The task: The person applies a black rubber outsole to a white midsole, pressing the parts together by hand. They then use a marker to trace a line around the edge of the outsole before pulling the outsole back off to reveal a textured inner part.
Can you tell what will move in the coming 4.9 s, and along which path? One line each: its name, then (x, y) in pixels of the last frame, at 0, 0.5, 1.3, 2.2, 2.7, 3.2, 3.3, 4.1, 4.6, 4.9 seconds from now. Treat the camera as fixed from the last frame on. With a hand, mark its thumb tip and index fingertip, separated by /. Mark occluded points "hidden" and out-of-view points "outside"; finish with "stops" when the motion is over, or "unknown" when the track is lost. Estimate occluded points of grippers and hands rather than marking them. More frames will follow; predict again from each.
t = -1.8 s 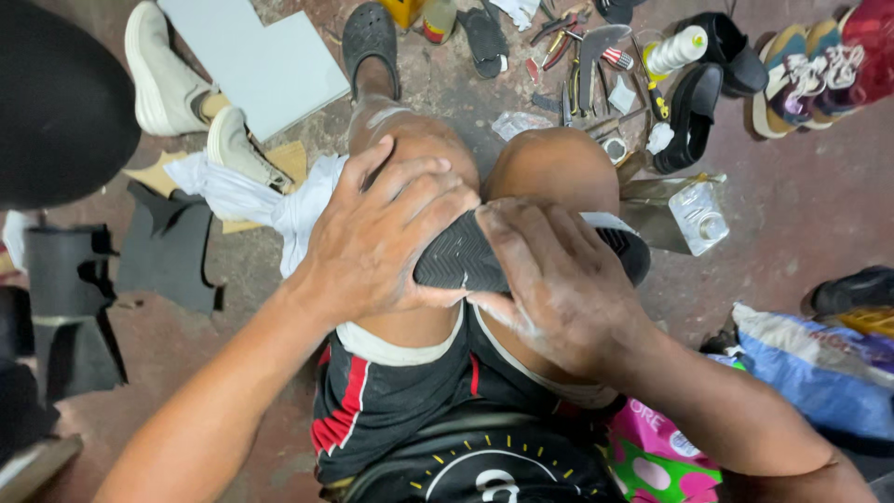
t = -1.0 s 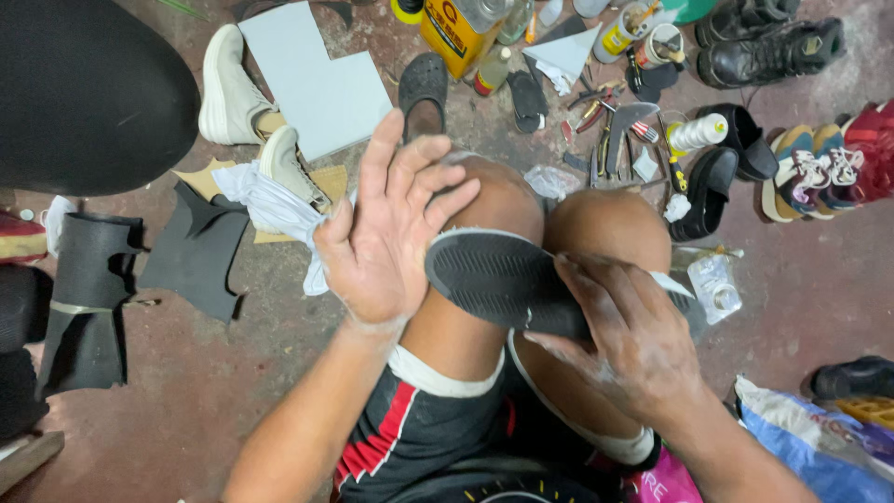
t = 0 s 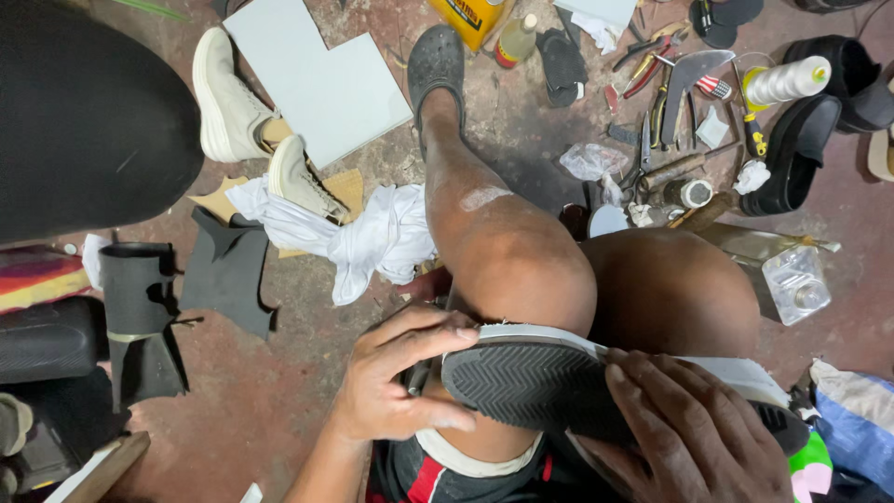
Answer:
black rubber outsole with white midsole: (615, 391) (605, 405) (602, 426) (601, 435) (604, 430) (608, 428) (612, 438) (603, 410) (612, 418) (608, 416)
left hand: (473, 422)/(464, 332) (469, 442)/(466, 316) (528, 448)/(592, 388) (542, 457)/(579, 397) (538, 453)/(584, 389) (545, 446)/(587, 384) (547, 440)/(588, 383) (548, 438)/(557, 373) (539, 426)/(566, 370) (542, 426)/(565, 370)
right hand: (582, 429)/(620, 365) (581, 426)/(615, 366) (554, 452)/(590, 408) (571, 459)/(593, 396) (569, 457)/(593, 393) (567, 456)/(591, 389) (578, 477)/(618, 404) outside (687, 442)/(759, 385) (677, 442)/(750, 390)

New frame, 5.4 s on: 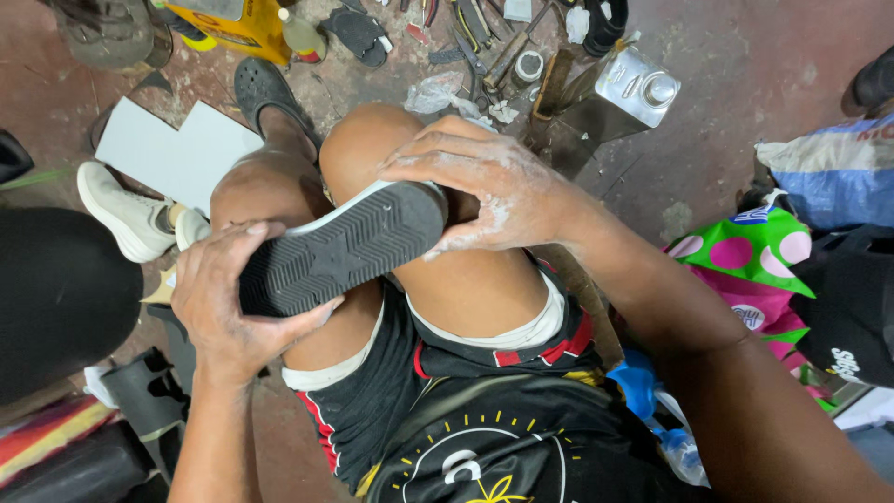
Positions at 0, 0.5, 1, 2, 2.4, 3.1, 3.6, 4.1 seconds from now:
black rubber outsole with white midsole: (342, 251) (358, 244) (372, 243) (363, 246) (339, 248) (331, 243) (307, 327) (345, 317)
left hand: (336, 290)/(260, 231) (348, 290)/(277, 224) (346, 287)/(280, 238) (343, 306)/(280, 235) (332, 298)/(252, 243) (325, 299)/(248, 243) (292, 337)/(235, 311) (312, 208)/(272, 188)
right hand: (435, 255)/(390, 172) (454, 244)/(403, 160) (445, 250)/(411, 166) (413, 252)/(381, 168) (466, 208)/(465, 105) (518, 141)/(529, 74) (512, 214)/(511, 202) (500, 197)/(503, 186)

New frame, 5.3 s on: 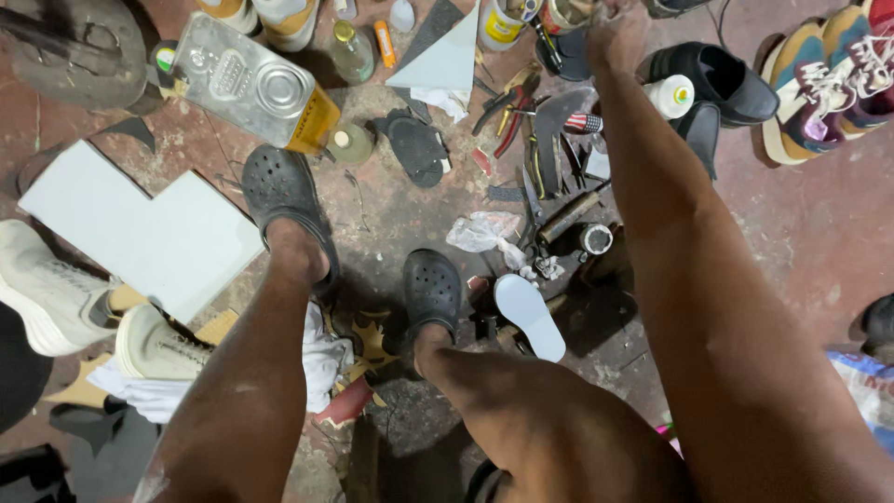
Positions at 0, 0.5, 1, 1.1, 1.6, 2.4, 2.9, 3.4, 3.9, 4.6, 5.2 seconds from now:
black marker pen: hidden hidden hidden hidden (805, 301) (506, 489) (651, 478) (622, 463) (605, 392) (547, 304) (505, 213)
small clear marker cap: hidden hidden hidden hidden (738, 268) (647, 381) (587, 456) (555, 435) (609, 311) (535, 233) (493, 152)
left hand: (328, 233)/(306, 222) (284, 358)/(267, 337) outside outside outside outside outside outside outside outside outside

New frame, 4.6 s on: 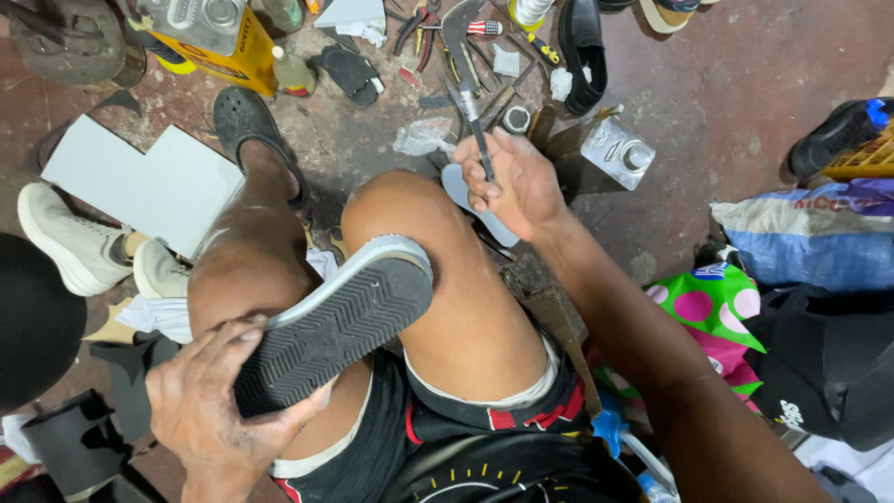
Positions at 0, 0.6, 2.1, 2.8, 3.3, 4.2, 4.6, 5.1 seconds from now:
black rubber outsole with white midsole: (332, 330) (351, 350) (354, 317) (348, 327) (350, 325) (352, 316) stops
black marker pen: (479, 140) (444, 101) (355, 318) (335, 309) (346, 308) (327, 298) (343, 293) (357, 287)
small clear marker cap: (468, 103) (432, 67) (291, 189) stops
left hand: (327, 374)/(251, 333) (314, 401)/(264, 350) (349, 371)/(279, 318) (348, 371)/(274, 319) (348, 368)/(278, 318) stops
right hand: (506, 132)/(466, 156) (447, 87)/(430, 100) (342, 335)/(311, 313) (326, 326)/(295, 305) (342, 322)/(307, 303) (315, 318)/(304, 290) (329, 315)/(322, 285) (350, 301)/(327, 278)

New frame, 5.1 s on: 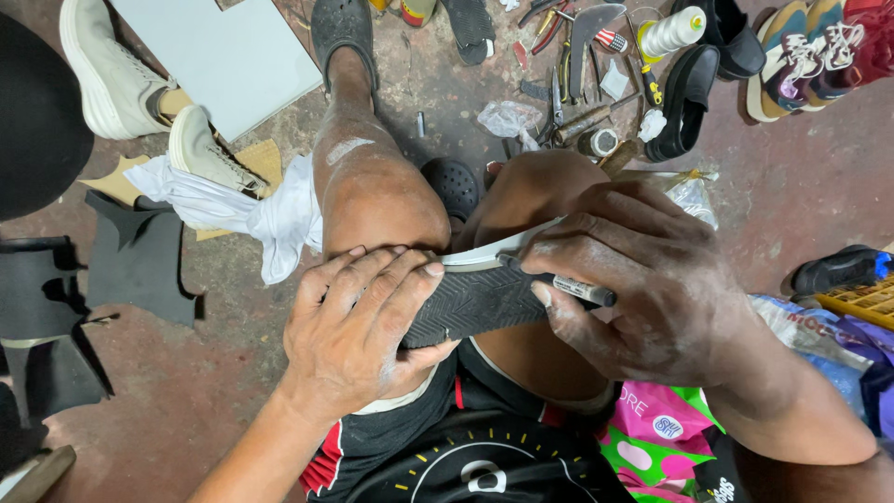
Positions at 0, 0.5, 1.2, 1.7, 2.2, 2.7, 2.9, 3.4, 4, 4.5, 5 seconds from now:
black marker pen: (562, 282) (569, 277) (537, 275) (544, 271) (563, 270) (574, 279) (567, 274) (597, 266) (593, 267) (639, 263) (687, 268)
left hand: (457, 338)/(430, 268) (454, 335)/(429, 267) (455, 336)/(430, 265) (455, 335)/(430, 263) (453, 333)/(426, 263) (455, 335)/(427, 266) (453, 331)/(425, 266) (455, 326)/(424, 262) (449, 331)/(420, 262) (448, 328)/(419, 265) (449, 329)/(412, 277)
right hand: (539, 290)/(533, 261) (544, 284)/(541, 254) (521, 290)/(516, 260) (528, 286)/(522, 253) (543, 279)/(539, 247) (552, 285)/(549, 252) (552, 287)/(543, 248) (566, 275)/(574, 242) (578, 283)/(572, 244) (601, 270)/(614, 234) (655, 279)/(662, 240)

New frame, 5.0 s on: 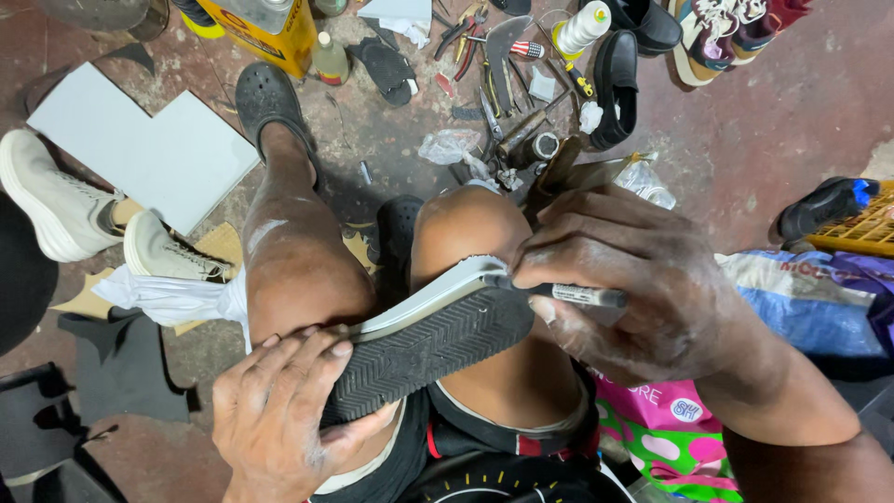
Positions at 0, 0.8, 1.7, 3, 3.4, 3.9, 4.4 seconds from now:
black rubber outsole with white midsole: (426, 345) (426, 342) (422, 341) (430, 330) (434, 323) (444, 328) (441, 330)
black marker pen: (562, 291) (557, 296) (587, 343) (560, 393) (534, 403) (484, 402) (512, 385)
left hand: (397, 384)/(338, 348) (400, 382)/(343, 342) (397, 391)/(339, 342) (403, 375)/(355, 337) stops
right hand: (540, 307)/(529, 270) (540, 317)/(524, 273) (571, 342)/(570, 315) (542, 378)/(549, 367) (516, 392)/(518, 385) (479, 400)/(470, 392) (497, 376)/(502, 372)

